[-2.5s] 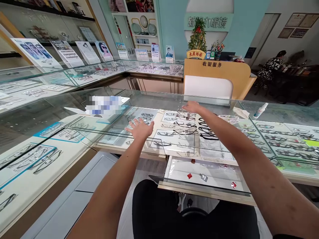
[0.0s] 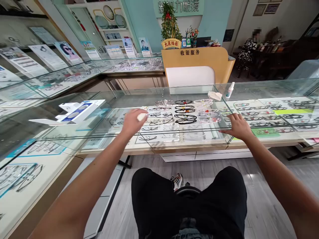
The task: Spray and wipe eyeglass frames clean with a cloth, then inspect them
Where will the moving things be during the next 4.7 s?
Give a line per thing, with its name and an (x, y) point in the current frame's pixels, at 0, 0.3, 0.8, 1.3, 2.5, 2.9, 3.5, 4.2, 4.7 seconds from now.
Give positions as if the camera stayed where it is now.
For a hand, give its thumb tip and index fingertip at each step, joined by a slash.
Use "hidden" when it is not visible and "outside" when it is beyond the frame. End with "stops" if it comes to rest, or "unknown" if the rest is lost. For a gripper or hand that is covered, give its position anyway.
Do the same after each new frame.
left hand: (147, 115)/(148, 113) (163, 119)/(163, 120) (162, 114)/(162, 116) (161, 112)/(162, 114) (186, 117)/(186, 117) (186, 116)/(186, 114) (186, 112)/(186, 113) (196, 108)/(195, 110) (207, 108)/(204, 107)

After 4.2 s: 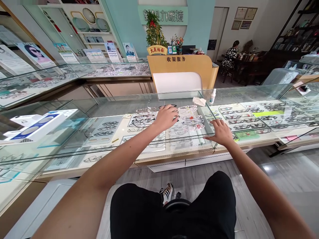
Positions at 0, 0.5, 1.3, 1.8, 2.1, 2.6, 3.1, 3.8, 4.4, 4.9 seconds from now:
clear pink eyeglasses: (193, 126) (193, 126) (193, 126) (194, 121) (194, 119) (196, 115) (164, 91) (160, 88) (164, 88) (165, 87)
left hand: (178, 117)/(178, 119) (191, 115)/(189, 115) (194, 116)/(192, 115) unknown
right hand: (203, 136)/(209, 122) (203, 136)/(208, 122) (203, 136)/(209, 122) (203, 136)/(209, 123) (202, 135)/(209, 123) (202, 136)/(208, 123) (203, 136)/(206, 125) (161, 96)/(165, 97) (169, 89)/(177, 82) (173, 96)/(174, 86)

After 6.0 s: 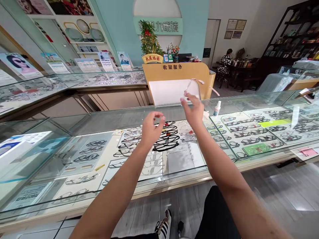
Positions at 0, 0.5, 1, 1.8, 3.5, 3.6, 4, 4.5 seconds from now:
clear pink eyeglasses: (195, 90) (226, 87) (223, 87) (197, 91) (240, 90) (237, 87) (193, 91) (167, 104)
beige cleaning cloth: (206, 116) (199, 112) (193, 108) (166, 113) hidden hidden hidden hidden
small white spray bottle: (217, 110) (217, 110) (217, 110) (217, 110) hidden hidden (155, 112) (151, 117)
left hand: (163, 118)/(163, 117) (201, 111)/(196, 110) (193, 102)/(191, 99) (166, 110)/(166, 106) unknown
right hand: (182, 100)/(182, 95) (211, 91)/(214, 85) (206, 92)/(207, 86) (185, 101)/(185, 98) (227, 89)/(226, 85) (225, 89)/(223, 85) (187, 98)/(185, 97) (165, 114)/(164, 112)

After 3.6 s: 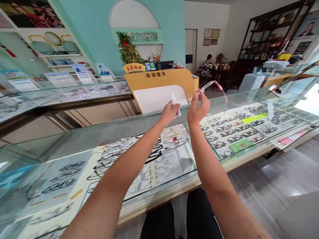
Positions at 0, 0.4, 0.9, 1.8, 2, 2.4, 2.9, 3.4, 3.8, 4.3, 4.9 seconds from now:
clear pink eyeglasses: (208, 90) (167, 99) (140, 115) (129, 122) (135, 119) (139, 117) (144, 115) (141, 118) (141, 119) (135, 120) (131, 123)
beige cleaning cloth: hidden hidden hidden hidden hidden hidden hidden hidden hidden (97, 136) (117, 147)
small white spray bottle: hidden (127, 125) (122, 131) (123, 131) (121, 132) (130, 134) (81, 131) (88, 140) (87, 141) (66, 145) (66, 145)
right hand: (197, 94)/(197, 90) (161, 106)/(161, 105) (138, 126)/(139, 124) (131, 133)/(130, 133) (137, 126)/(134, 126) (140, 122)/(138, 121) (144, 119)/(143, 119) (143, 121)/(141, 121) (143, 121)/(141, 121) (138, 125)/(135, 125) (135, 128)/(130, 128)

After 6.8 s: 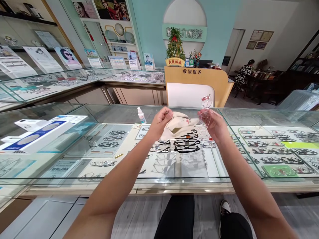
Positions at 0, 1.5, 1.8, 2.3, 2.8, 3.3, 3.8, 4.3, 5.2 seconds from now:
clear pink eyeglasses: (205, 109) (198, 110) (197, 111) (193, 114) (186, 54) (172, 56) (175, 61) (181, 63) (181, 64)
beige cleaning cloth: (178, 125) (185, 134) (189, 136) (193, 146) (186, 111) (175, 108) (170, 109) (182, 104) (184, 105)
left hand: (177, 112)/(171, 119) (186, 123)/(179, 127) (192, 128)/(187, 125) (199, 131)/(192, 125) (194, 80)/(190, 75) (175, 68)/(179, 81) (173, 70)/(178, 82) (182, 79)/(184, 87) (182, 82)/(185, 87)
right hand: (208, 109)/(202, 112) (196, 117)/(191, 117) (196, 118)/(191, 118) (194, 120)/(187, 122) (188, 56)/(173, 68) (170, 58)/(164, 80) (169, 64)/(174, 96) (182, 64)/(172, 74) (183, 62)/(170, 71)

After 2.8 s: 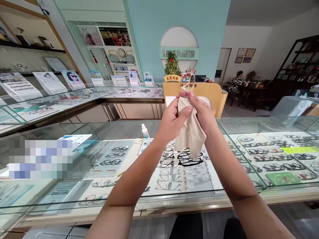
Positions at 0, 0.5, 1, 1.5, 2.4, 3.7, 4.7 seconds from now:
clear pink eyeglasses: (187, 88) (177, 90) (179, 93) (183, 92) (183, 93) (175, 112) (176, 113)
beige cleaning cloth: (189, 129) (180, 127) (176, 128) (185, 123) (188, 124) (166, 122) (173, 126)
left hand: (195, 107)/(191, 100) (180, 98)/(182, 105) (178, 99)/(181, 105) (185, 105)/(186, 108) (185, 107)/(187, 109) (163, 94)/(173, 102) (175, 100)/(173, 106)
right hand: (189, 91)/(177, 96) (178, 95)/(171, 107) (177, 99)/(179, 118) (184, 93)/(176, 99) (185, 93)/(174, 98) (174, 114)/(172, 121) (172, 113)/(182, 123)

